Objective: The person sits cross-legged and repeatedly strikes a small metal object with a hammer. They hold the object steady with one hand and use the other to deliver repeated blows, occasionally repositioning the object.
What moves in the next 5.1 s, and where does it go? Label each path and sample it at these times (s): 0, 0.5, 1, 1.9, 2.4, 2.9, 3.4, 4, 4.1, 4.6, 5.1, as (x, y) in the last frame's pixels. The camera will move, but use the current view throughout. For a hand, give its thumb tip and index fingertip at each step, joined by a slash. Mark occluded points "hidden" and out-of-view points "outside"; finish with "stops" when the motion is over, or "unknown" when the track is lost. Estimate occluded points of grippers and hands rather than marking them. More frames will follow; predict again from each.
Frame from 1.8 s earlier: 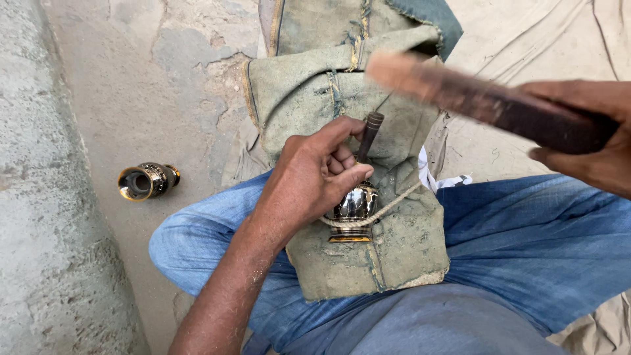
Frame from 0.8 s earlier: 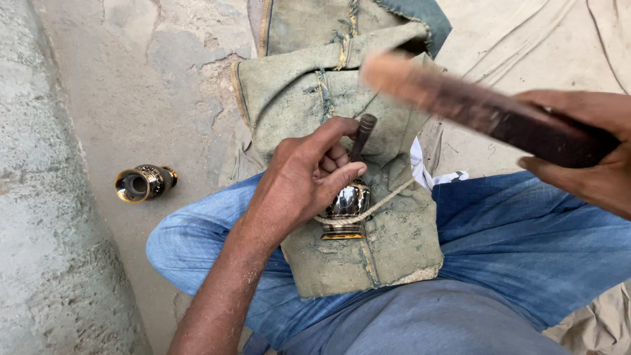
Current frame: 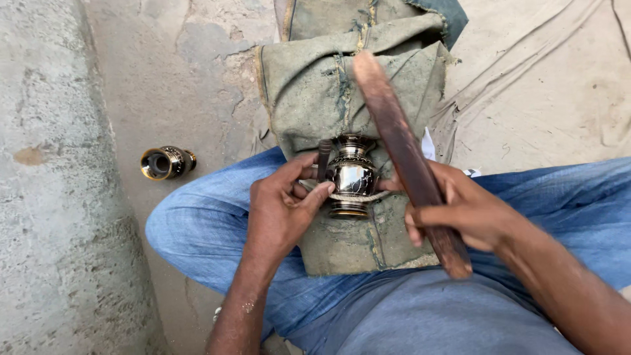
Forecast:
flat wooden mallet stick: (411, 166) (496, 114) (581, 106) (500, 131) (581, 95) (573, 87) (538, 89) (612, 129) (611, 140) (607, 130) (450, 278)
dark metal chisel: (323, 163) (347, 156) (373, 156) (376, 151) (377, 151) (378, 151) (379, 150) (377, 151) (378, 150) (380, 149) (355, 168)
left hand: (329, 188)/(320, 154) (356, 180)/(345, 145) (376, 180)/(369, 140) (376, 181)/(372, 142) (375, 182)/(373, 140) (378, 179)/(374, 135) (378, 180)/(375, 135) (376, 179)/(370, 137) (376, 181)/(372, 137) (376, 179)/(374, 139) (374, 191)/(353, 157)
right hand: (414, 219)/(394, 174) (473, 195)/(488, 154) (508, 187)/(516, 147) (521, 177)/(528, 155) (521, 164)/(534, 149) (531, 186)/(533, 162) (529, 182)/(553, 168) (559, 134)/(581, 144) (565, 124)/(582, 131) (519, 183)/(533, 162) (473, 305)/(470, 270)

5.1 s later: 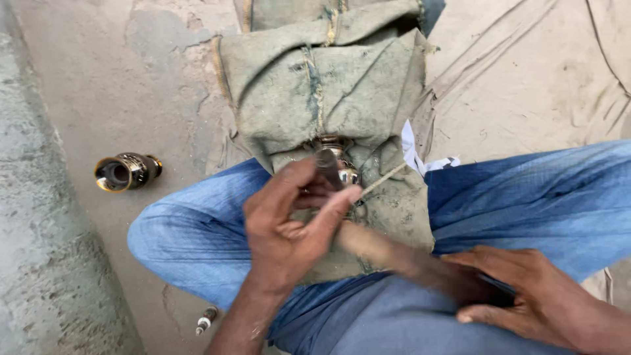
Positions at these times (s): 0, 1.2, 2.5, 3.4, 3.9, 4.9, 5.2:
flat wooden mallet stick: (434, 271) (416, 267) (435, 52) (455, 25) (437, 72) (523, 19) (510, 33)
dark metal chisel: (331, 172) (281, 148) (320, 122) (321, 124) (327, 126) (335, 128) (338, 130)
left hand: (352, 195)/(328, 160) (303, 154)/(289, 141) (331, 153)/(312, 110) (331, 155)/(315, 116) (335, 160)/(321, 118) (337, 163)/(331, 122) (337, 165)/(331, 120)
right hand: (459, 300)/(453, 264) (401, 222)/(392, 205) (482, 91)/(449, 23) (480, 87)/(456, 21) (483, 104)/(448, 45) (490, 107)/(472, 43) (479, 107)/(459, 46)

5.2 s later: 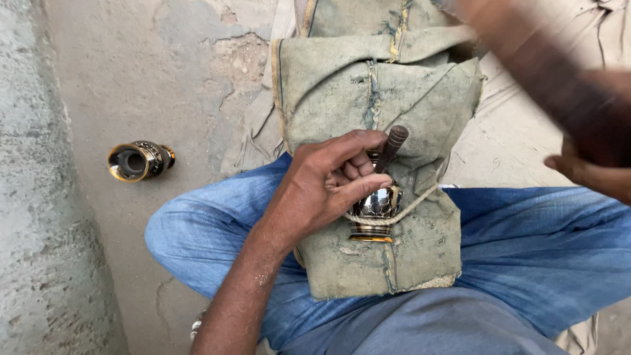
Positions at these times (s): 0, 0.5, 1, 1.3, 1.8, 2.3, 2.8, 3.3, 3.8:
flat wooden mallet stick: (552, 77) (611, 101) (481, 91) (472, 112) (461, 79) (442, 105) (435, 98) (442, 76) (466, 59)
dark metal chisel: (390, 150) (383, 147) (373, 142) (372, 144) (374, 141) (376, 142) (378, 143) (386, 143) (393, 144)
left hand: (385, 184)/(384, 139) (394, 180)/(384, 143) (383, 171)/(368, 133) (382, 170)/(371, 134) (385, 170)/(371, 130) (383, 171)/(370, 135) (385, 175)/(370, 135) (392, 177)/(380, 134) (392, 178)/(386, 135)
right hand: (520, 143)/(510, 83) (544, 144)/(544, 78) (543, 125)/(517, 72) (536, 124)/(499, 86) (528, 141)/(503, 70) (517, 134)/(482, 76) (509, 140)/(484, 87) (505, 138)/(486, 71) (487, 125)/(485, 44)

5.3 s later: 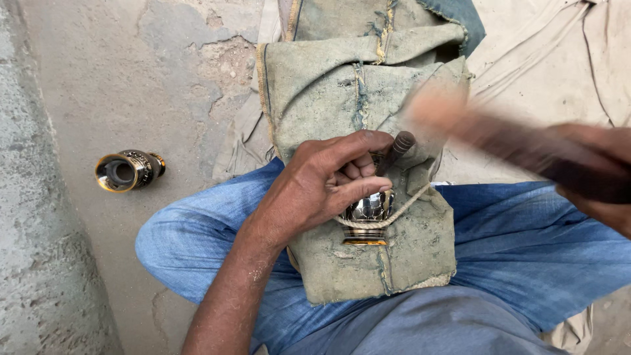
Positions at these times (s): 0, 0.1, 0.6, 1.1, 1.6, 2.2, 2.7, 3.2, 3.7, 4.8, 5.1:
flat wooden mallet stick: (523, 145) (536, 126) (613, 131) (541, 141) (479, 113) (471, 91) (512, 118) (509, 146) (469, 152) (511, 176) (550, 151)
dark metal chisel: (394, 155) (394, 154) (368, 151) (380, 149) (384, 146) (388, 147) (399, 153) (401, 143) (407, 149) (372, 153) (354, 169)
left hand: (387, 190)/(392, 145) (387, 190)/(392, 142) (377, 182)/(374, 143) (387, 183)/(378, 143) (385, 180)/(379, 136) (386, 180)/(384, 138) (397, 182)/(394, 135) (396, 178)/(398, 138) (400, 181)/(406, 142) (378, 185)/(369, 140) (366, 199)/(353, 159)
right hand: (538, 190)/(546, 161) (537, 194)/(548, 167) (543, 192)/(557, 189) (523, 189)/(528, 163) (515, 159)/(509, 109) (494, 158)/(492, 97) (525, 173)/(540, 122) (491, 199)/(492, 159) (497, 213)/(486, 168) (483, 212)/(488, 184) (528, 197)/(540, 156)

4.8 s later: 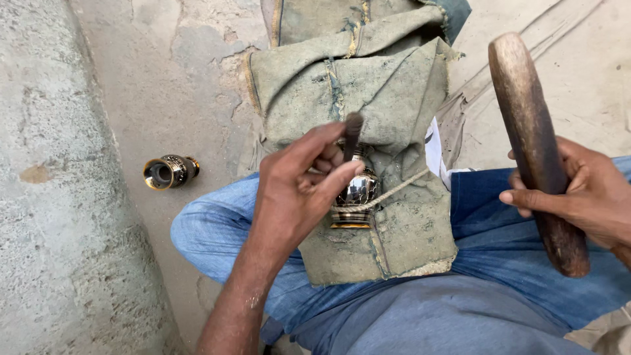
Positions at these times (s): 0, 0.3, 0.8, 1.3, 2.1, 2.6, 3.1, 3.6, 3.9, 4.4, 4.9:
flat wooden mallet stick: (537, 153) (572, 120) (495, 83) (485, 115) (590, 24) (536, 68) (616, 5) (548, 99) outside (555, 26) (547, 81)
dark metal chisel: (351, 138) (338, 155) (356, 157) (361, 160) (368, 158) (361, 158) (362, 157) (366, 159) (346, 152) (360, 149) (367, 149)
left hand: (360, 169)/(347, 126) (351, 183)/(337, 146) (365, 186)/(349, 144) (369, 187)/(356, 144) (371, 188)/(360, 145) (368, 187)/(353, 143) (367, 189)/(354, 143) (368, 190)/(359, 147) (356, 182)/(339, 142) (367, 183)/(356, 137) (369, 183)/(362, 137)
right hand: (505, 195)/(511, 165) (548, 175)/(562, 128) (565, 125)/(538, 81) (551, 136)/(498, 96) (596, 131)/(559, 91) (589, 118)/(558, 77) (595, 112)/(572, 70) (604, 117)/(587, 78) (612, 106)/(603, 63) (589, 104)/(573, 56) (588, 118)/(568, 73)

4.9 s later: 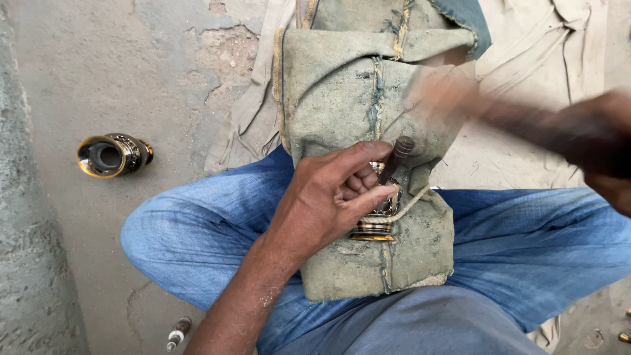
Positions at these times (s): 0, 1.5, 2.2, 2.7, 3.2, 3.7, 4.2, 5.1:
flat wooden mallet stick: (532, 123) (502, 110) (504, 113) (517, 89) (627, 78) (514, 125) (514, 127) (620, 111)
dark metal chisel: (395, 161) (386, 157) (387, 155) (384, 156) (386, 154) (386, 154) (388, 155) (387, 146)
left hand: (392, 195)/(392, 148) (386, 192)/(379, 146) (386, 191)/(379, 144) (386, 191)/(378, 143) (387, 189)/(380, 142) (387, 190)/(381, 143) (389, 190)/(385, 144) (388, 183)/(381, 142)
right hand: (559, 159)/(551, 119) (561, 144)/(545, 107) (552, 138)/(540, 101) (554, 137)/(540, 101) (569, 141)/(563, 103) (555, 142)/(545, 102) (557, 144)/(554, 106) (571, 117)/(584, 110)

